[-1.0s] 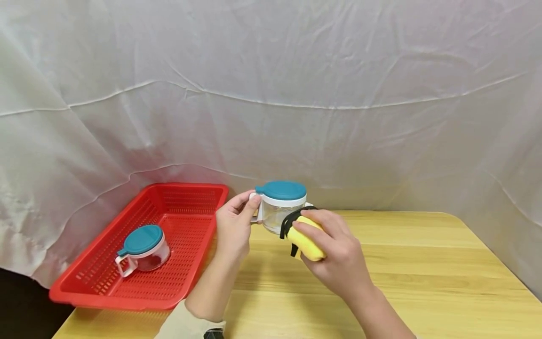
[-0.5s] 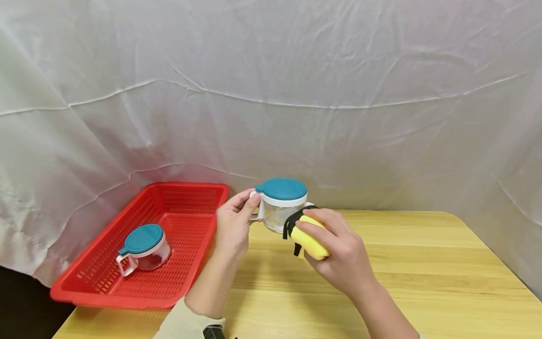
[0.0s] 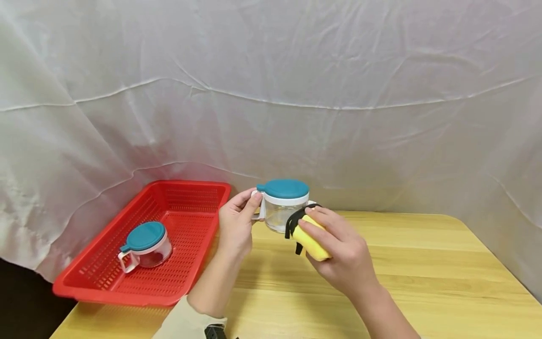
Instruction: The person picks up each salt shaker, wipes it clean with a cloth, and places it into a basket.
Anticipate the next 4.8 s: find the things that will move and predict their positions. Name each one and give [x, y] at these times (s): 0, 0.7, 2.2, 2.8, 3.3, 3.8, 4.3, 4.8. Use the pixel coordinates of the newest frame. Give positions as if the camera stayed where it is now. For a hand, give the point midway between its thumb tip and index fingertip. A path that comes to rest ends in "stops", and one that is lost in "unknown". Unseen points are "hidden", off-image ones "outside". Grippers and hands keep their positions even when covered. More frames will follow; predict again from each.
clear salt shaker with teal lid: [285, 204] [289, 208] [286, 209] [283, 206] [295, 217] [297, 220] [303, 229] [302, 234]
yellow cloth with black trim: [309, 234] [314, 230] [327, 230] [324, 232] [335, 217] [329, 225] [336, 224] [327, 217]
left hand: [263, 191] [267, 194] [263, 192] [260, 190] [271, 197] [273, 200] [281, 205] [281, 207]
right hand: [306, 233] [311, 229] [321, 216] [319, 217] [332, 214] [322, 221] [328, 220] [317, 230]

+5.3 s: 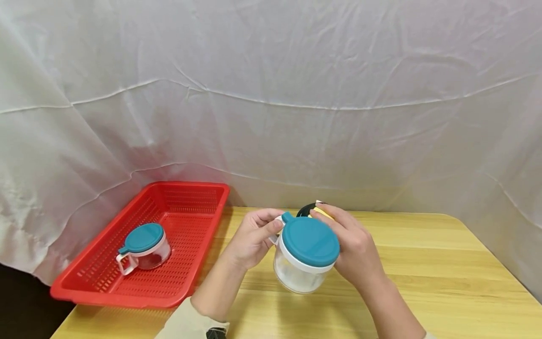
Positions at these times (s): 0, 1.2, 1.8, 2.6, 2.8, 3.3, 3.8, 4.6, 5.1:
clear salt shaker with teal lid: [306, 253] [306, 251] [294, 256] [291, 229] [290, 233] [294, 228] [298, 222] [307, 212] [307, 213]
yellow cloth with black trim: [316, 211] [359, 212] [315, 235] [319, 228] [311, 231] [318, 223] [337, 224] [345, 222] [346, 221]
left hand: [287, 220] [290, 223] [296, 222] [282, 207] [290, 211] [284, 207] [276, 202] [287, 208] [288, 213]
right hand: [313, 226] [356, 205] [310, 231] [314, 225] [308, 226] [318, 219] [338, 205] [347, 205] [348, 204]

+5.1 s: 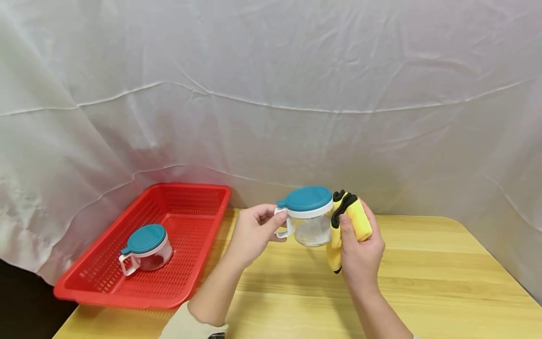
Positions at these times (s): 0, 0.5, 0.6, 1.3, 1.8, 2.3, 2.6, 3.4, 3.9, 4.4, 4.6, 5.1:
clear salt shaker with teal lid: [309, 216] [307, 221] [308, 221] [305, 206] [292, 202] [302, 204] [290, 200] [306, 211] [303, 212] [303, 204] [301, 205] [306, 215]
yellow cloth with black trim: [347, 224] [345, 224] [345, 223] [322, 229] [307, 235] [308, 234] [303, 236] [344, 225] [336, 224] [314, 234] [315, 233] [342, 224]
left hand: [290, 215] [288, 217] [289, 217] [289, 213] [278, 205] [288, 212] [274, 205] [285, 208] stops
right hand: [349, 206] [346, 207] [346, 208] [319, 227] [300, 237] [297, 232] [293, 237] [345, 207] [336, 215] [308, 231] [311, 229] [343, 209]

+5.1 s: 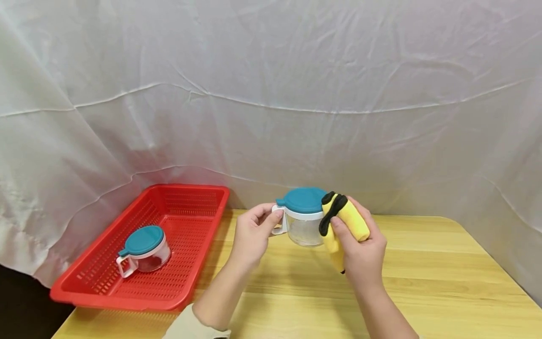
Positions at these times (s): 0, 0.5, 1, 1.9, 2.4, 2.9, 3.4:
yellow cloth with black trim: [340, 224] [348, 223] [323, 229] [338, 239] [337, 249] [336, 259] hidden
right hand: [341, 209] [349, 210] [321, 225] [338, 215] [335, 237] [334, 249] unknown

